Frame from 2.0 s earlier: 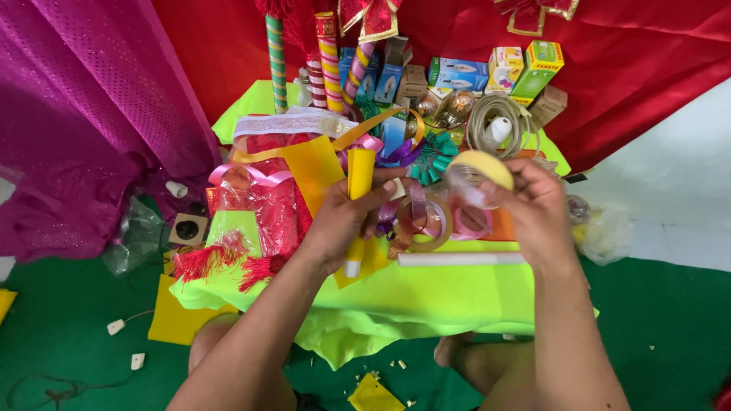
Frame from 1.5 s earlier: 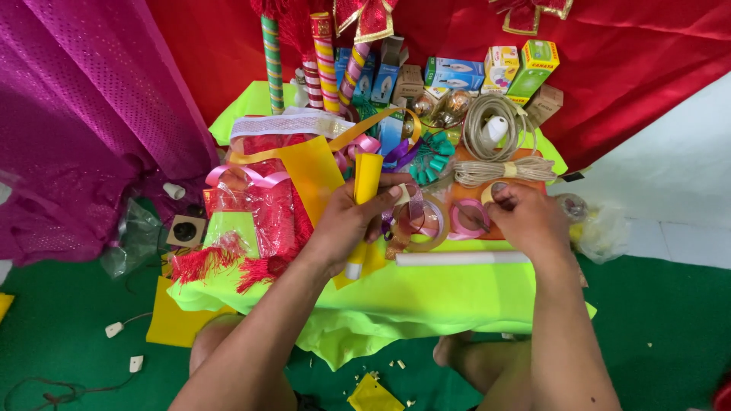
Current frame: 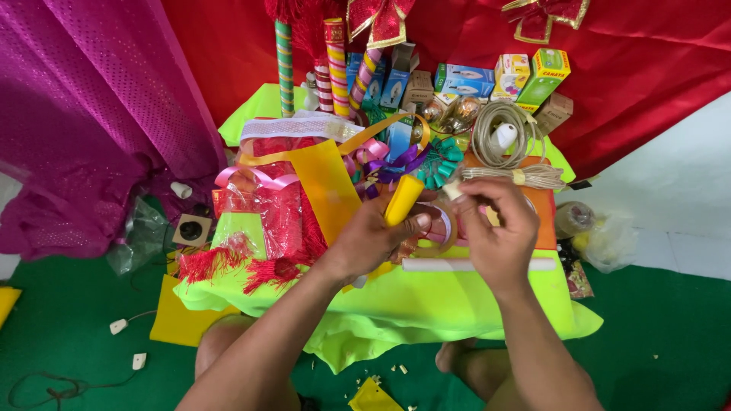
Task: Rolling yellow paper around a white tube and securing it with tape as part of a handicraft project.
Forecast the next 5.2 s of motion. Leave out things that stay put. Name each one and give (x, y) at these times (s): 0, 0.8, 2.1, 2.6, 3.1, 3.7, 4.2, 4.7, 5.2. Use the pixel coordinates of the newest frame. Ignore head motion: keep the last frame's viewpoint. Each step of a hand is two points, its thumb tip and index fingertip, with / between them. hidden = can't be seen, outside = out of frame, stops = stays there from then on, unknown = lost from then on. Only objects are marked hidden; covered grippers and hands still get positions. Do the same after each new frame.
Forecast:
white tube wrapped in yellow paper: (386, 224) (380, 234) (364, 175) (362, 174) (375, 178) (383, 175) (393, 184) stops
small piece of masking tape: (452, 190) (437, 180) (408, 186) (414, 191) (421, 188) (432, 176) (437, 175) stops
left hand: (437, 218)/(433, 210) (406, 234)/(415, 199) (345, 153)/(356, 132) (341, 156)/(351, 132) (356, 160)/(368, 137) (382, 169)/(384, 150) (397, 180)/(395, 155) (403, 182)/(398, 166) (407, 186)/(403, 149)
right hand: (462, 189)/(464, 187) (424, 211)/(444, 182) (415, 218)/(417, 190) (400, 227)/(424, 191) (416, 214)/(428, 190) (410, 215)/(442, 179) (410, 219)/(449, 180) (409, 216)/(445, 184) (422, 211)/(449, 179)

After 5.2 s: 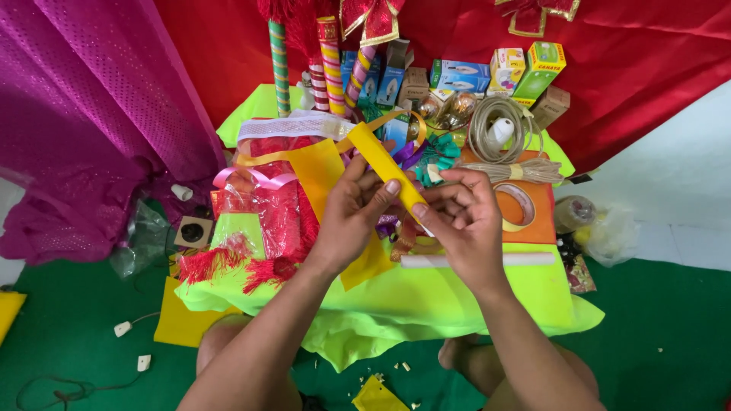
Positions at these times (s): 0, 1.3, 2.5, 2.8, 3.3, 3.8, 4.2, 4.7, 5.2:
small piece of masking tape: (434, 172) (429, 176) (423, 181) (431, 173) (421, 186) (426, 184) (425, 186) (424, 187) (419, 205)
left hand: (402, 183)/(397, 146) (399, 187)/(390, 152) (404, 188)/(397, 165) (400, 183)/(399, 158) (413, 193)/(402, 166) (415, 196)/(395, 149) (409, 197)/(389, 152) (410, 196)/(388, 154) (406, 197)/(378, 152)
right hand: (418, 208)/(445, 175) (419, 210)/(441, 178) (409, 215)/(435, 182) (423, 206)/(442, 175) (405, 218)/(434, 186) (411, 214)/(434, 185) (427, 201)/(437, 187) (426, 202)/(430, 190) (429, 206)/(429, 198)

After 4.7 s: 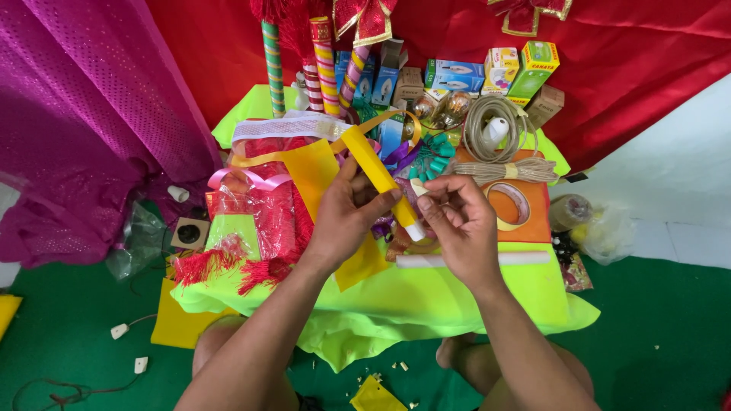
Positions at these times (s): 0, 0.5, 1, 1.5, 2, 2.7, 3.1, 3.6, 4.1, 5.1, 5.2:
small piece of masking tape: (418, 187) (414, 205) (410, 210) (409, 209) (408, 213) hidden hidden hidden hidden hidden hidden
left hand: (404, 196)/(383, 155) (401, 197)/(373, 153) (399, 195)/(369, 150) (398, 195)/(369, 150) (398, 193)/(368, 149) (398, 192)/(368, 149) (397, 192)/(370, 149) (413, 207)/(380, 139) (418, 216)/(383, 134) (412, 210)/(390, 141) (395, 189)/(386, 137)
right hand: (420, 202)/(424, 189) (424, 206)/(424, 198) (413, 211)/(415, 195) (417, 208)/(416, 200) (410, 213)/(412, 210) (402, 214)/(409, 206) (402, 214)/(408, 204) (417, 208)/(416, 191) (423, 212)/(420, 196) (414, 216)/(415, 201) (410, 220)/(412, 203)

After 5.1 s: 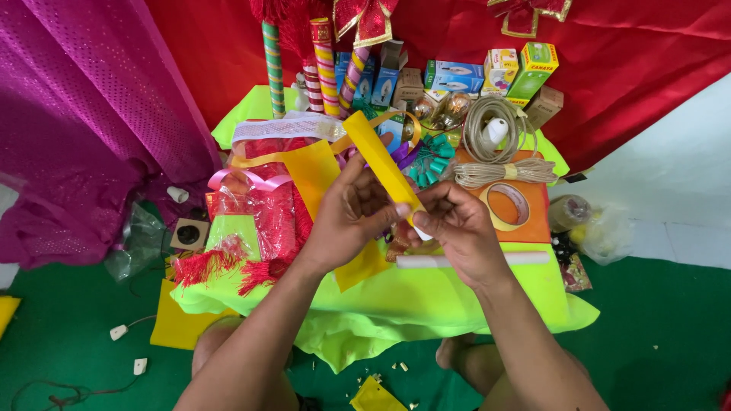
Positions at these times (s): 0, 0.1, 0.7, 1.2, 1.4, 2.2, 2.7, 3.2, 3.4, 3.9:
white tube wrapped in yellow paper: (389, 176) (386, 178) (382, 186) (386, 189) (383, 188) (379, 186) (382, 187) (379, 182) (377, 184) (351, 196)
left hand: (412, 210)/(390, 142) (395, 190)/(385, 138) (376, 171)/(376, 149) (381, 175)/(376, 154) (374, 174)/(373, 154) (363, 166)/(372, 140) (363, 169)/(374, 136) (365, 165)/(376, 139) (368, 169)/(371, 145) (331, 163)/(354, 164)
right hand: (413, 217)/(415, 201) (410, 221)/(412, 204) (383, 241)/(405, 217) (391, 234)/(415, 218) (395, 225)/(412, 218) (410, 212)/(409, 207) (416, 218)/(407, 212) (400, 225)/(409, 207) (389, 227)/(404, 209) (361, 252)/(379, 233)

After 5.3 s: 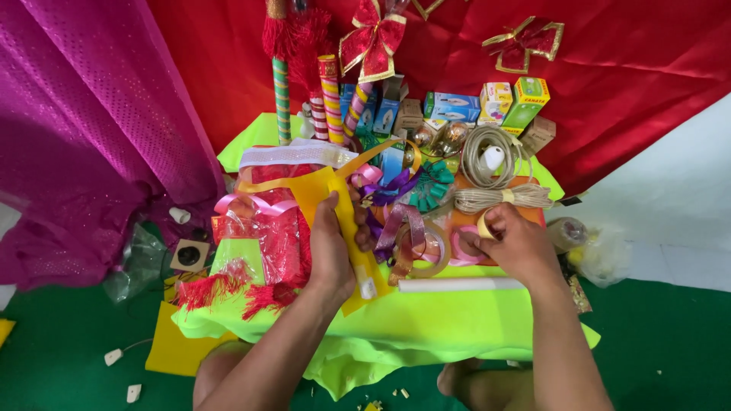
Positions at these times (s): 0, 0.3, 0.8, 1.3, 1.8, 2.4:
white tube wrapped in yellow paper: (353, 236) (346, 236) (371, 242) (371, 244) (373, 244) (376, 252)
roll of masking tape: (499, 225) (504, 214) (413, 213) (412, 212) (412, 212) (421, 224)
left hand: (331, 194)/(355, 198) (336, 185)/(354, 192) (403, 213)/(406, 214) (401, 215)/(400, 221) (407, 223)/(403, 218) (409, 221)/(407, 222)
right hand: (476, 244)/(486, 223) (488, 224)/(498, 203) (414, 244)/(427, 217) (409, 245)/(418, 230) (412, 247)/(422, 236) (414, 257)/(421, 249)

